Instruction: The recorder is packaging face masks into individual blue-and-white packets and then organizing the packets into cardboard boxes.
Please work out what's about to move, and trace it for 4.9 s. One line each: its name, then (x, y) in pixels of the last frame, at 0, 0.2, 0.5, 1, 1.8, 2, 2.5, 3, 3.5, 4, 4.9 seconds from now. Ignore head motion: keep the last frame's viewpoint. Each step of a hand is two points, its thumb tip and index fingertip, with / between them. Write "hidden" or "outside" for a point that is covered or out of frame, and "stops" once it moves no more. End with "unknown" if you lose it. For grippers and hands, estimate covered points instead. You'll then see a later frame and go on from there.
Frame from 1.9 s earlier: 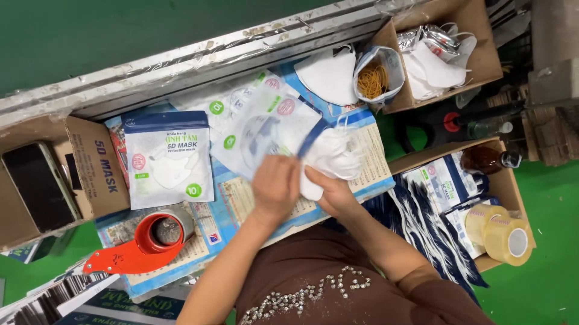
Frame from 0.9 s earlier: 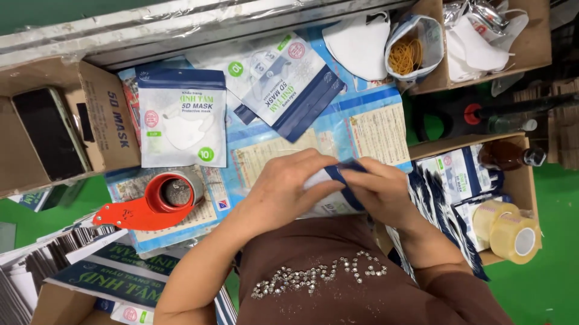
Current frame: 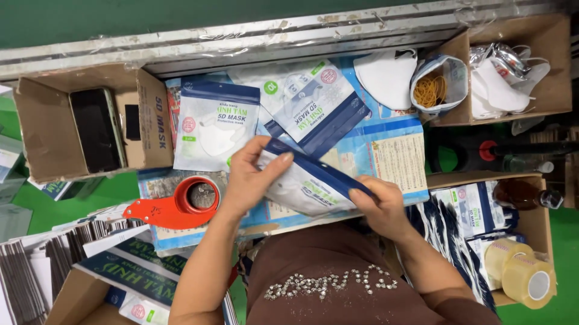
blue-and-white mask packet: (309, 182) (271, 159) (211, 119) stops
stack of white face masks: hidden hidden outside outside (343, 182) (325, 203) (354, 191) (391, 142) (378, 126) (414, 167) hidden
blue-and-white mask packet: (318, 108) (318, 108) (318, 108) (318, 108) (318, 108) (318, 108) (318, 108) (316, 98) (314, 106) (344, 133) (376, 213)
left hand: (290, 163)/(283, 148) (254, 149)/(242, 121) (203, 121)/(174, 96) (225, 96)/(185, 64) (295, 222)/(314, 171) (317, 211)/(319, 189) (326, 174)/(334, 160) (330, 124)/(331, 121) (338, 140)/(340, 134) (363, 175)/(359, 158) (372, 217)/(367, 212)
right hand: (350, 196)/(346, 192) (324, 154)/(318, 142) (242, 12)/outside outside (336, 211)/(339, 182) (337, 203)/(331, 179) (349, 195)/(347, 172) (363, 151)/(358, 142) (356, 141)/(352, 130) (364, 169)/(359, 161) (382, 209)/(386, 191)

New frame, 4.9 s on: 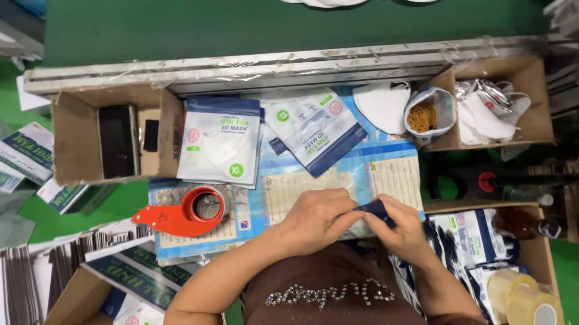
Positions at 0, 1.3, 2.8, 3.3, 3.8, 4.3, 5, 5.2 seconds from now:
blue-and-white mask packet: (364, 218) (215, 137) stops
stack of white face masks: (326, 3) outside (318, 195) (333, 213) (382, 160) (376, 160) (351, 214) (362, 214)
blue-and-white mask packet: (320, 133) (320, 133) (320, 133) (320, 133) (317, 126) (316, 122) (316, 163) (323, 193)
left hand: (358, 219)/(354, 215) (207, 141)/(187, 118) (304, 214)/(301, 180) (322, 227)/(331, 207) (322, 148)/(323, 140) (322, 151)/(322, 144) (353, 189)/(342, 171) (356, 221)/(356, 206)
right hand: (370, 216)/(373, 200) (260, 5)/outside (322, 213)/(322, 186) (328, 212)/(330, 185) (360, 169)/(355, 161) (353, 171)/(355, 157) (344, 196)/(348, 184) (345, 209)/(342, 190)

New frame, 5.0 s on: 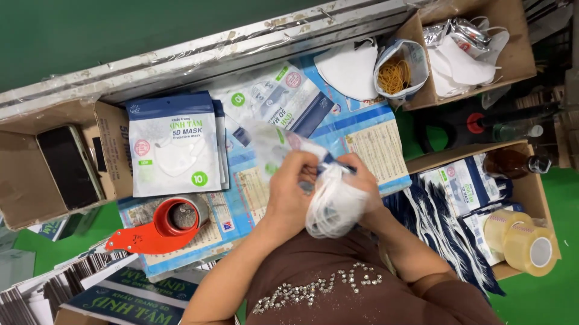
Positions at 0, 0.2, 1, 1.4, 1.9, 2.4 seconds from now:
blue-and-white mask packet: (289, 153) (302, 184) (342, 218) (327, 218) (280, 186) (181, 141)
left hand: (331, 179)/(316, 162) (340, 211)/(338, 195) (340, 211)/(337, 204) (332, 214)/(329, 210) (256, 180)/(249, 161) (158, 135)/(132, 117)
right hand: (327, 181)/(330, 167) (330, 195)/(324, 175) (342, 212)/(343, 207) (339, 217)/(340, 212) (322, 187)/(322, 193) (258, 1)/outside

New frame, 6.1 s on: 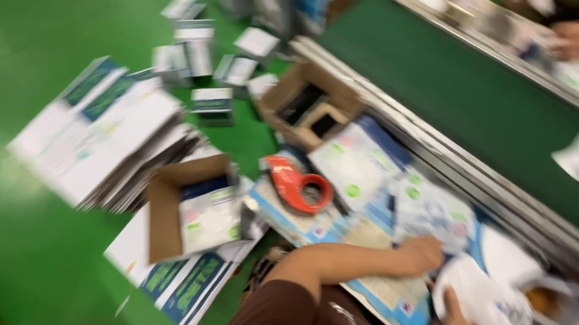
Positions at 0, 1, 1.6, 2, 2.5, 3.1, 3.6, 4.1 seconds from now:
stack of white face masks: (479, 293) (460, 296) outside hidden hidden hidden hidden hidden
blue-and-white mask packet: (436, 217) (452, 234) (415, 280) (402, 319) (422, 322) (406, 304) (363, 171) (366, 157)
stack of filled mask packets: (359, 164) (359, 164) (359, 164) (359, 164) (359, 164) (359, 164) (359, 164) (375, 166)
left hand: (429, 263)/(431, 259) (455, 254)/(459, 253) outside/(464, 316) outside (463, 314)/(451, 306) (439, 274)/(432, 260) (365, 166)/(357, 150) (359, 157)/(349, 149)
right hand: (432, 307)/(445, 293) (451, 301)/(453, 286) outside/(426, 310) outside (454, 322)/(456, 318) outside (395, 217)/(396, 212) (372, 173)/(394, 169)

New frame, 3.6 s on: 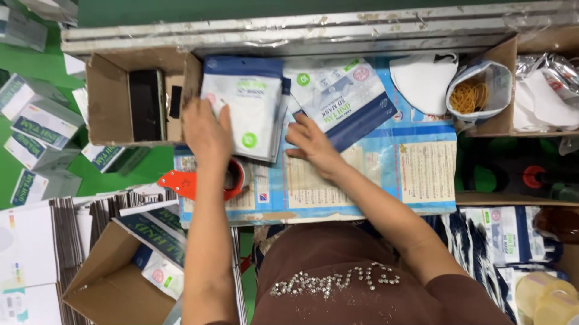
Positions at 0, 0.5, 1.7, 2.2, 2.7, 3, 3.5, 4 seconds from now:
blue-and-white mask packet: (241, 107) (232, 89) (270, 190) outside (150, 274) hidden hidden hidden
stack of filled mask packets: (246, 112) (242, 94) (302, 176) (43, 322) (150, 272) hidden hidden hidden
left hand: (227, 109)/(206, 101) (216, 103)/(207, 100) (269, 195)/(278, 164) outside (158, 222)/(157, 216) (194, 201)/(190, 191) unknown
right hand: (292, 130)/(298, 116) (239, 109)/(263, 79) (369, 187)/(362, 158) (337, 186)/(333, 173) (330, 191)/(327, 180) (333, 156)/(332, 130) outside outside

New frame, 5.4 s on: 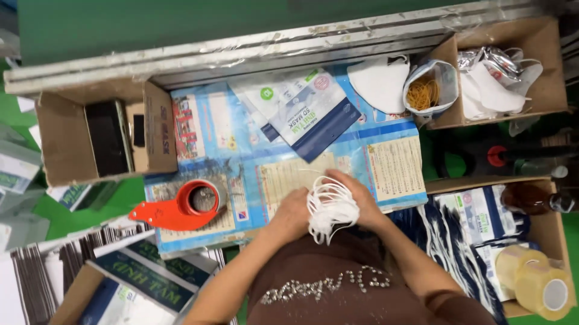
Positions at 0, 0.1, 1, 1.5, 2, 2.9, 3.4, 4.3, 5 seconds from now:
stack of white face masks: (331, 208) (340, 218) (379, 142) (378, 148) (365, 157) hidden hidden hidden hidden
blue-and-white mask packet: (312, 115) (312, 115) (309, 106) (309, 115) (310, 112) (338, 203) (341, 200) (334, 183) (207, 134)
left hand: (320, 217)/(324, 204) (323, 220)/(328, 211) (314, 138)/(317, 130) (325, 146)/(326, 140) (333, 145)/(331, 137) (374, 232)/(373, 206) (342, 195)/(336, 187) (313, 185)/(311, 167) (243, 147)/(228, 119)
right hand: (327, 207)/(328, 175) (331, 207)/(329, 171) (355, 152)/(352, 140) (355, 160)/(354, 144) (341, 168)/(335, 157) (351, 217)/(344, 188) (352, 199)/(351, 182) (377, 186)/(370, 184) (331, 197)/(332, 190)

